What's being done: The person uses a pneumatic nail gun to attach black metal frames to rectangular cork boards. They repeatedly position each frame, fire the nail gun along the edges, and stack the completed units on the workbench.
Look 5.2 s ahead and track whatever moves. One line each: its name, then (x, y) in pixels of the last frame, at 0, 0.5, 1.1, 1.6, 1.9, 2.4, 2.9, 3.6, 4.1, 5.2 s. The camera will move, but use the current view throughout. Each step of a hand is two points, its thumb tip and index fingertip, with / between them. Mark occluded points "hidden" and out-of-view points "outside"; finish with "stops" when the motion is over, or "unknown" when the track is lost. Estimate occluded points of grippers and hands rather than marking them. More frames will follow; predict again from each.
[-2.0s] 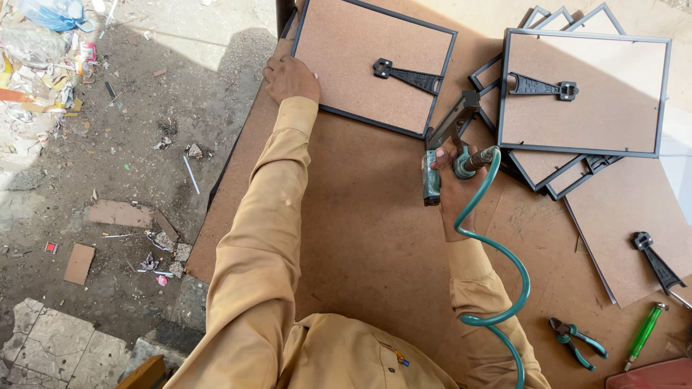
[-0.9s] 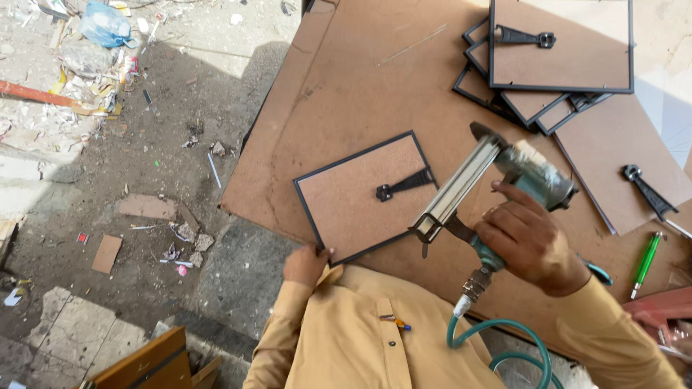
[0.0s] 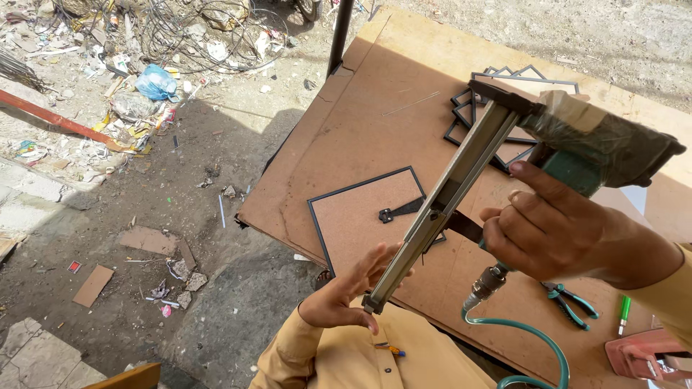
green pneumatic nail gun with coiled hose: (535, 162) (524, 168) (471, 221) (457, 193) (443, 177) (438, 159) (440, 188) (526, 206) (527, 199) (436, 203)
black picture frame with brown backing board: (373, 221) (373, 221) (373, 221) (391, 219) (400, 231) (400, 235) (396, 228) stops
left hand: (375, 332)/(383, 241) (355, 332)/(387, 244) (368, 280)/(410, 214) (400, 186)/(391, 178) (399, 181)/(398, 175) (405, 185)/(400, 172) (395, 218)/(408, 187) (332, 258)/(344, 229) (374, 281)/(382, 222) (321, 306)/(368, 211)
right hand: (490, 209)/(507, 218) (480, 214)/(494, 222) (453, 271)/(449, 266) (461, 183)/(463, 186) (442, 168)/(442, 172) (434, 145)/(435, 149) (438, 216)/(440, 206) (511, 218)/(515, 223) (505, 225)/(513, 225) (410, 257)/(422, 256)

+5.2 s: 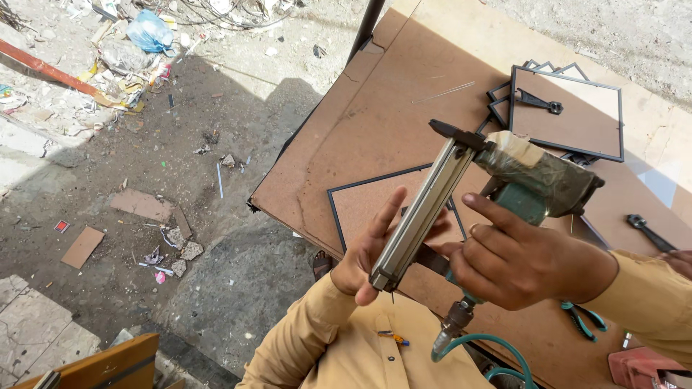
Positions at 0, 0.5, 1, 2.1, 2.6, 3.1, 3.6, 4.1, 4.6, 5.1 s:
green pneumatic nail gun with coiled hose: (492, 194) (414, 205) (375, 175) (439, 209) (480, 194) (491, 202) (460, 219) (391, 203) (344, 203) (340, 195)
black picture frame with brown backing board: (391, 216) (413, 217) (421, 215) (386, 223) (386, 223) (386, 223) (386, 223) (394, 214) (397, 202) (396, 197)
left hand: (365, 292)/(404, 195) (359, 200)/(350, 190) (361, 194)/(349, 184) (365, 205)/(375, 186) (392, 306)/(387, 267) (368, 350)/(385, 261) (372, 307)/(387, 219) (353, 224)/(344, 233) (352, 217)/(338, 222) (354, 218)/(334, 215)
right hand: (457, 247)/(472, 247) (414, 206)/(418, 207) (369, 167)/(373, 170) (433, 243)/(435, 233) (470, 243)/(454, 235) (482, 252)/(467, 245) (438, 278)/(443, 274) (390, 208)/(393, 206) (358, 214)/(359, 207) (353, 207)/(358, 201)

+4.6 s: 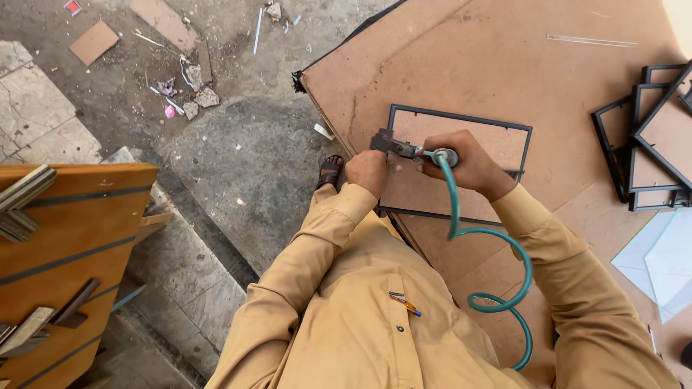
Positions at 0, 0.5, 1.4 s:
green pneumatic nail gun with coiled hose: (409, 149) (409, 138) (478, 221)
left hand: (398, 163)/(380, 162) (400, 165)/(378, 154) (443, 128)/(439, 101)
right hand: (419, 168)/(424, 161) (420, 159)/(429, 155) (476, 220)/(481, 225)

